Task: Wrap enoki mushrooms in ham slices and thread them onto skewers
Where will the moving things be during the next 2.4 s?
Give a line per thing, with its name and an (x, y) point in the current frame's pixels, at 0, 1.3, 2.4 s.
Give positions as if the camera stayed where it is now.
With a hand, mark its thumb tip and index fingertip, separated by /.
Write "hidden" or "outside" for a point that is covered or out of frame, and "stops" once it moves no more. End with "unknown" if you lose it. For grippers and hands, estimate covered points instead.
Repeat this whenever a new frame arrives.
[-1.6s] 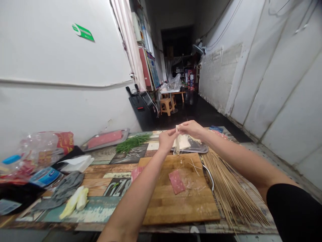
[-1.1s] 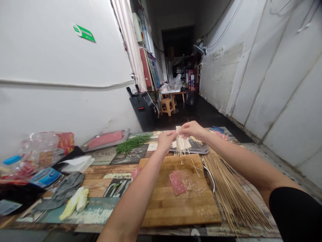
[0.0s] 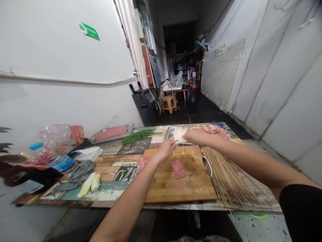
small bunch of enoki mushrooms: (178, 142) (177, 167) (179, 170)
left hand: (178, 144)/(176, 150) (177, 169)/(178, 167) (179, 174)/(183, 173)
right hand: (186, 141)/(185, 140) (178, 167)/(179, 169) (181, 172)/(179, 174)

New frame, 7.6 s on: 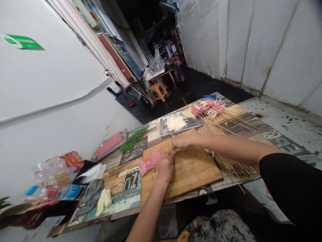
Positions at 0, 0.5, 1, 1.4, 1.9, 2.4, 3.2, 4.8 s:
bamboo skewer: hidden hidden hidden hidden (229, 134) (205, 172) (191, 164) (180, 158)
right hand: (173, 151)/(178, 152) (176, 151)/(178, 151) (230, 142)/(233, 145) (231, 142)/(233, 143) (242, 144)/(242, 146) (216, 178)/(205, 171) (198, 170)/(193, 167) (184, 159)/(183, 159)

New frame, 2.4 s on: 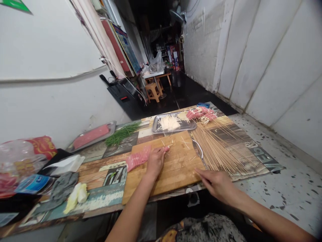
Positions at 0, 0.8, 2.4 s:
bamboo skewer: (194, 171) (180, 163) (171, 156)
right hand: (203, 177)/(194, 170) (187, 169)/(183, 166) (175, 157)/(174, 158)

